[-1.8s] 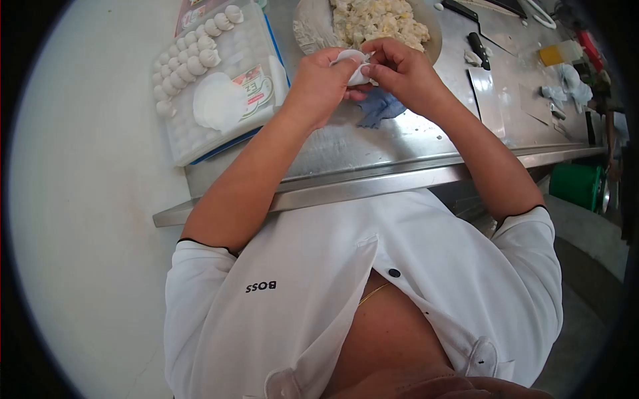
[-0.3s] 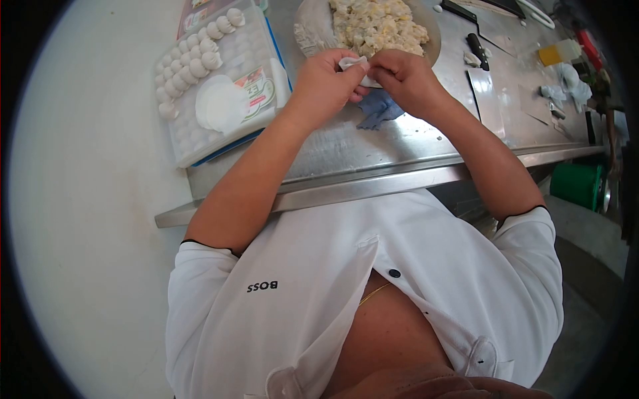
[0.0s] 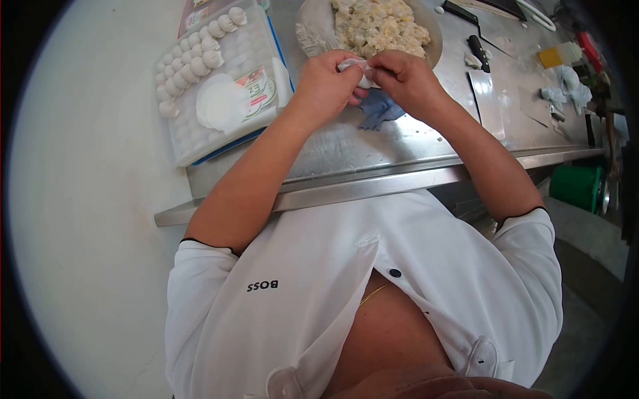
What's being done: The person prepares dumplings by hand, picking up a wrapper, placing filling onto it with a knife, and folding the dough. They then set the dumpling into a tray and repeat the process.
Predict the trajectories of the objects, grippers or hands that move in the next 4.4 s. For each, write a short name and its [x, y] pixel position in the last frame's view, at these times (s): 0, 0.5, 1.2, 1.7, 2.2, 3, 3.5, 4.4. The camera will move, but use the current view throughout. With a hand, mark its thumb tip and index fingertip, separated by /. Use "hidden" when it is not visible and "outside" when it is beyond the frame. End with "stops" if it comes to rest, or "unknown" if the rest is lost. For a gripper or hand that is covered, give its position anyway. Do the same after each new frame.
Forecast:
left hand: [367, 63]/[365, 64] [365, 63]/[362, 62] [365, 63]/[366, 67] [365, 63]/[364, 63] [365, 63]/[366, 64] [351, 53]/[367, 59] stops

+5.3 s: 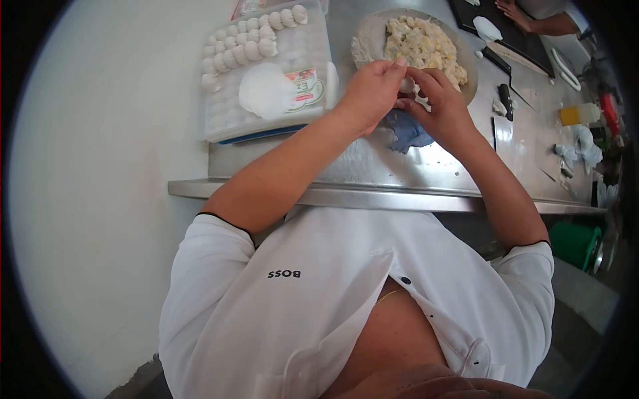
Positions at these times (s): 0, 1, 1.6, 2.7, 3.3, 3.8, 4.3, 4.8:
white dumpling: [406, 85] [311, 4] hidden [311, 11] stops
white dumpling wrapper: [330, 85] [330, 85] [330, 85] [333, 75] [331, 90] [337, 89] [398, 78] [383, 102]
left hand: [404, 57]/[411, 72] [307, 19]/[299, 9] [301, 13]/[296, 11] [346, 80]/[323, 74] [334, 64]/[325, 69] [337, 65]/[336, 68] [358, 67]/[358, 77] [386, 112]/[387, 115]
right hand: [410, 95]/[408, 69] outside [310, 8]/[318, 6] [443, 98]/[436, 97] [420, 101]/[416, 105] [349, 68]/[342, 54] [398, 68]/[394, 67] [441, 122]/[446, 115]

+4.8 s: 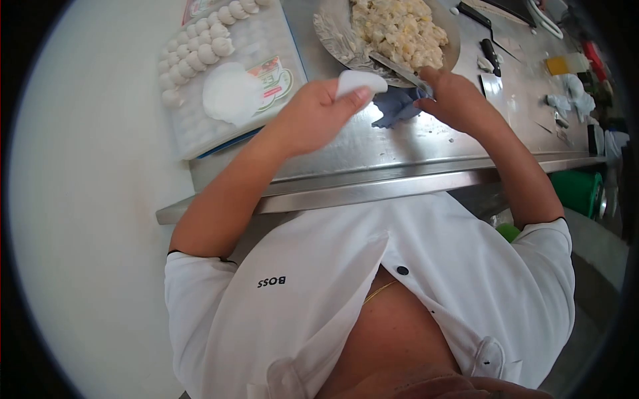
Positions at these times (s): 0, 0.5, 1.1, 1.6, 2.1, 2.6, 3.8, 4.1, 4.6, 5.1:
white dumpling wrapper: [360, 84] [351, 82] [342, 91] [358, 92] [345, 81] [351, 70] [356, 64] [358, 71] [365, 70] [366, 73]
metal table knife: [407, 75] [422, 78] [414, 73] [411, 88] [409, 88] [411, 71] hidden hidden hidden hidden
left hand: [366, 95]/[367, 97] [352, 87]/[351, 89] [349, 87]/[348, 90] [351, 51]/[360, 59] [329, 44]/[349, 50] [325, 32]/[353, 39] [348, 38]/[363, 43] [366, 48]/[373, 50] [362, 51]/[373, 56] [370, 58]/[380, 63]
right hand: [428, 92]/[432, 84] [449, 80]/[436, 65] [439, 82]/[432, 79] [443, 103]/[429, 96] [450, 119]/[436, 104] [441, 89]/[436, 79] [386, 67]/[386, 68] [387, 72]/[387, 67] [390, 70]/[390, 69] [393, 73]/[388, 71]

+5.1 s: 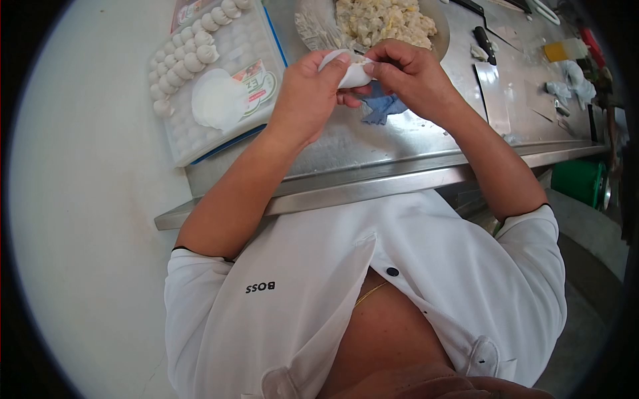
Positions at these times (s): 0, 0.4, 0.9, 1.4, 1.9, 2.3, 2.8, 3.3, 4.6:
white dumpling wrapper: [349, 70] [354, 76] [356, 79] [359, 74] [357, 73] [358, 76] stops
left hand: [347, 55]/[358, 59] [350, 58]/[360, 62] [355, 63]/[359, 64] [352, 60]/[358, 60] [357, 61]/[360, 61] [358, 68]/[358, 68] [358, 72]/[358, 71] [357, 68]/[356, 69] [349, 59]/[367, 69]

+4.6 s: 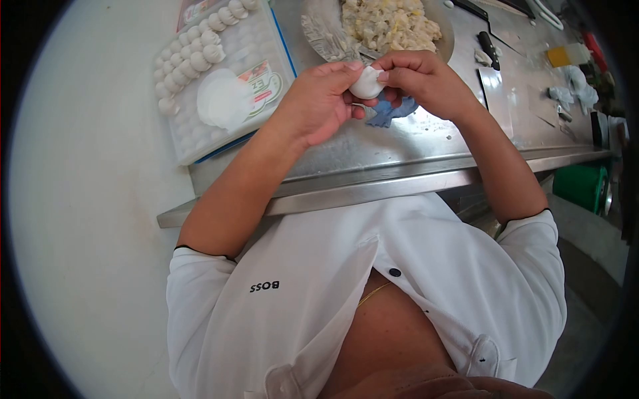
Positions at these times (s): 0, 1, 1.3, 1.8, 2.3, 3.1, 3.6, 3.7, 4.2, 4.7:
white dumpling wrapper: [367, 82] [358, 67] [368, 67] [364, 80] [355, 73] [358, 77] [355, 71] [354, 68] [322, 33] [214, 29]
left hand: [357, 61]/[374, 71] [353, 60]/[354, 55] [348, 52]/[351, 44] [357, 60]/[372, 67] [347, 51]/[365, 59] [353, 55]/[368, 63] [349, 47]/[365, 57] [345, 48]/[364, 55] [314, 19]/[325, 30] [281, 16]/[272, 14]
right hand: [384, 71]/[370, 74] [377, 58]/[378, 77] [377, 62]/[380, 75] [374, 71]/[373, 78] [374, 61]/[369, 71] [370, 66]/[370, 74] [383, 45]/[379, 52] [381, 55]/[377, 43] [322, 43]/[318, 21] [221, 28]/[229, 25]

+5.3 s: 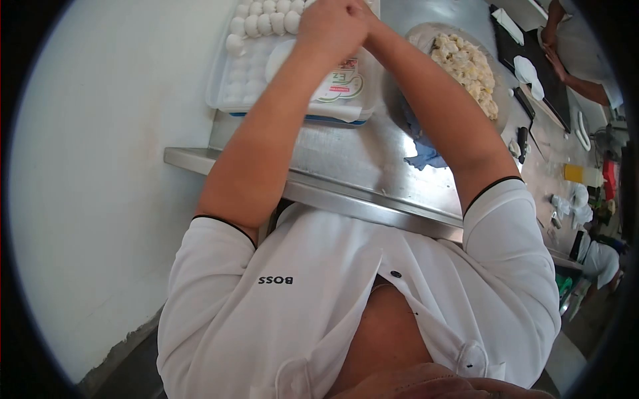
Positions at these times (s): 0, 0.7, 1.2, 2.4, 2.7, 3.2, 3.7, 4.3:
stack of round white wrappers: [278, 60] [299, 71] [319, 47] [349, 40] [331, 37] [358, 25] [370, 26] [394, 29]
white dumpling wrapper: hidden hidden hidden [382, 49] [382, 49] [391, 49] [384, 52] [398, 73]
left hand: [358, 9]/[352, 10] [288, 39]/[283, 41] [322, 17]/[323, 23] [340, 13]/[340, 17] [311, 10]/[309, 14] [334, 1]/[349, 2] [357, 12]/[368, 16] [391, 42]/[398, 44]
right hand: [323, 16]/[323, 19] [364, 108]/[367, 100] [385, 92]/[386, 88] [391, 41]/[387, 38] [401, 46]/[398, 44] [413, 38]/[409, 41] [396, 59]/[399, 49] [394, 41]/[403, 45]

